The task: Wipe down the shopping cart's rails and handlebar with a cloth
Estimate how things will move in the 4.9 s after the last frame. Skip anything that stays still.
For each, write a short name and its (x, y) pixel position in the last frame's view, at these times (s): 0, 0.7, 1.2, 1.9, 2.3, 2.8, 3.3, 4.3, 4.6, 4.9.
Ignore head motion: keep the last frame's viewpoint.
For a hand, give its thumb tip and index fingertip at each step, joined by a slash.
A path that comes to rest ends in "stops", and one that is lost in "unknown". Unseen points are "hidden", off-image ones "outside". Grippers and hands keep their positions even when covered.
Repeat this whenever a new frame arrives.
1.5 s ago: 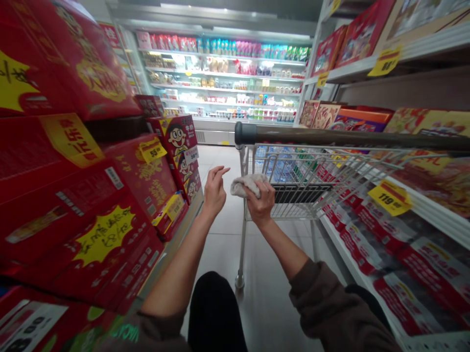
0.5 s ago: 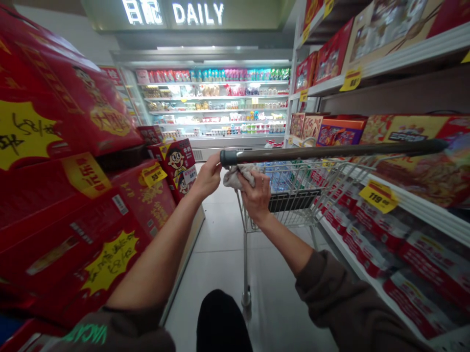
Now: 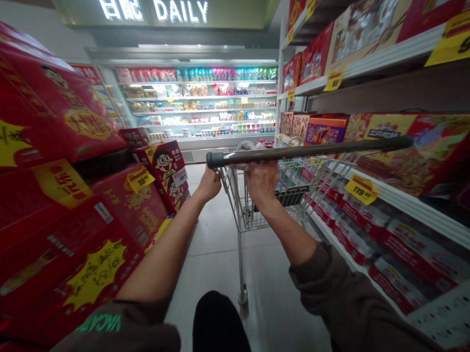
light grey cloth: (248, 152) (281, 155) (332, 151) (389, 131) (408, 136) (307, 181) (385, 152) (367, 179) (383, 171) (384, 173)
metal wire shopping cart: (272, 194) (269, 201) (269, 198) (259, 199) (268, 190) (263, 192) (263, 193) (271, 188) stops
left hand: (220, 174)/(224, 157) (226, 183)/(227, 161) (245, 193)/(252, 166) (300, 188)/(305, 165) (284, 179)/(277, 187) (297, 183)/(297, 188) (315, 182)/(306, 190) (328, 181)/(316, 188) (323, 182)/(312, 188) (322, 180)/(311, 187)
right hand: (251, 167)/(245, 157) (281, 167)/(276, 145) (326, 162)/(322, 145) (384, 143)/(377, 141) (416, 151)/(411, 133) (320, 181)/(315, 175) (395, 162)/(389, 148) (362, 193)/(351, 184) (373, 181)/(367, 171) (375, 182)/(366, 171)

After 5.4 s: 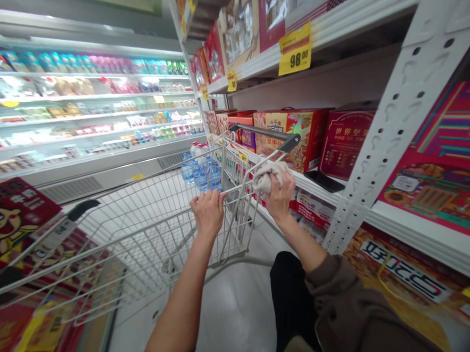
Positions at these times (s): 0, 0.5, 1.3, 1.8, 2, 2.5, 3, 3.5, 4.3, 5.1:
light grey cloth: (269, 176) (256, 194) (263, 170) (261, 175) (256, 202) (256, 202) (222, 196) (234, 190) (239, 184) (198, 238)
metal wire shopping cart: (165, 221) (165, 220) (168, 219) (171, 221) (174, 222) (177, 220) (173, 222) (172, 228) (168, 236) (163, 239)
left hand: (225, 193)/(221, 199) (222, 192)/(219, 199) (225, 191)/(221, 196) (231, 209)/(233, 193) (234, 217)/(239, 200) (233, 218)/(235, 200) (186, 215)/(186, 212) (185, 217)/(192, 213) (161, 240)/(162, 246) (201, 247)/(193, 238)
right hand: (270, 185)/(265, 175) (263, 200)/(259, 189) (265, 186)/(257, 171) (264, 194)/(256, 177) (256, 212)/(243, 203) (262, 210)/(252, 197) (222, 207)/(210, 195) (237, 197)/(227, 186) (243, 192)/(240, 180) (202, 242)/(191, 230)

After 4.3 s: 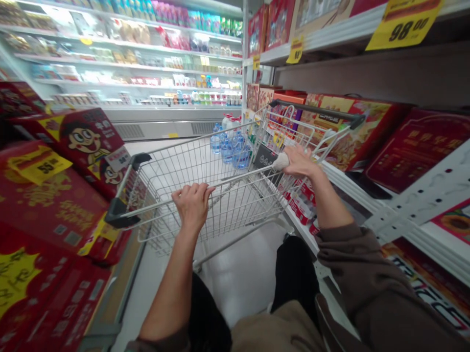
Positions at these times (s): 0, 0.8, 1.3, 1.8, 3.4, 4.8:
light grey cloth: (282, 161) (245, 194) (289, 156) (249, 172) (189, 205) (174, 222)
metal wire shopping cart: (217, 186) (218, 185) (218, 185) hidden (213, 195) (218, 198)
left hand: (211, 187)/(208, 193) (246, 202)/(240, 193) (191, 184)/(186, 182) unknown
right hand: (284, 170)/(283, 159) (247, 199)/(241, 186) (285, 157)/(292, 145) (241, 173)/(251, 171) (184, 214)/(187, 197) (157, 235)/(152, 234)

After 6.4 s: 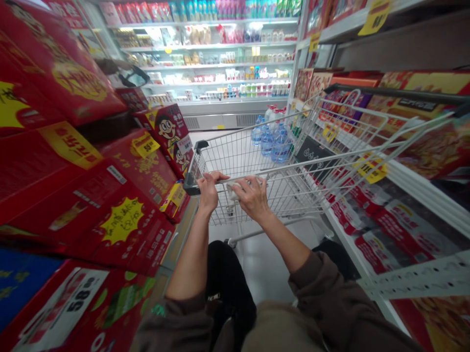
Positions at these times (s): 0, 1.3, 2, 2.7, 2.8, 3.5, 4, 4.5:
light grey cloth: (241, 188) (254, 183) (270, 182) (278, 178) (282, 181) (301, 179) (317, 183) (344, 174)
metal wire shopping cart: hidden (262, 171) (262, 172) (267, 169) (266, 169) (268, 167) (268, 168) (276, 166)
right hand: (239, 193)/(234, 192) (247, 188)/(244, 188) (266, 187)/(260, 185) (278, 184)/(272, 180) (280, 186)/(274, 183) (301, 184)/(294, 178) (320, 184)/(313, 177) (341, 186)/(337, 175)

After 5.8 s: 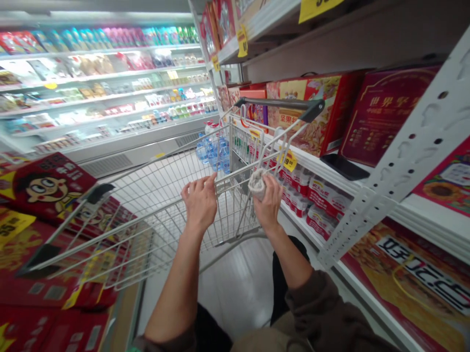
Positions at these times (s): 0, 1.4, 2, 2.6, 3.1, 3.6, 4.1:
light grey cloth: (258, 184) (246, 179) (217, 197) (200, 207) (201, 208) (207, 206) (214, 202)
left hand: (213, 183)/(221, 173) (196, 196)/(202, 179) (198, 195)/(206, 178) (147, 214)/(170, 197) (140, 222)/(145, 221) (147, 220)/(153, 223) (139, 231)/(144, 223)
right hand: (258, 189)/(263, 176) (240, 184)/(243, 178) (215, 195)/(216, 191) (201, 206)/(201, 201) (200, 206)/(201, 199) (203, 205)/(205, 199) (210, 201)/(213, 196)

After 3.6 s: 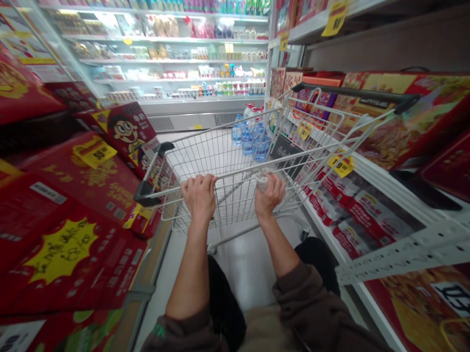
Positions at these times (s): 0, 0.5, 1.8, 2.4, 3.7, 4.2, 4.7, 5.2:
light grey cloth: (264, 183) (270, 182) (242, 193) (228, 195) (184, 230) (192, 229) (205, 213) (207, 219)
metal wire shopping cart: (239, 174) (239, 175) (232, 181) (229, 180) (227, 187) (227, 187) (223, 185) (228, 184)
left hand: (217, 178)/(215, 183) (209, 186)/(209, 180) (188, 195)/(186, 201) (139, 212)/(165, 200) (120, 232)/(159, 200) (143, 238)/(158, 212) (178, 232)/(184, 205) (178, 227)/(187, 205)
right hand: (261, 180)/(263, 176) (267, 179)/(270, 175) (239, 191)/(240, 188) (229, 194)/(229, 189) (177, 235)/(172, 233) (182, 231)/(177, 232) (194, 222)/(189, 221) (198, 223)/(195, 223)

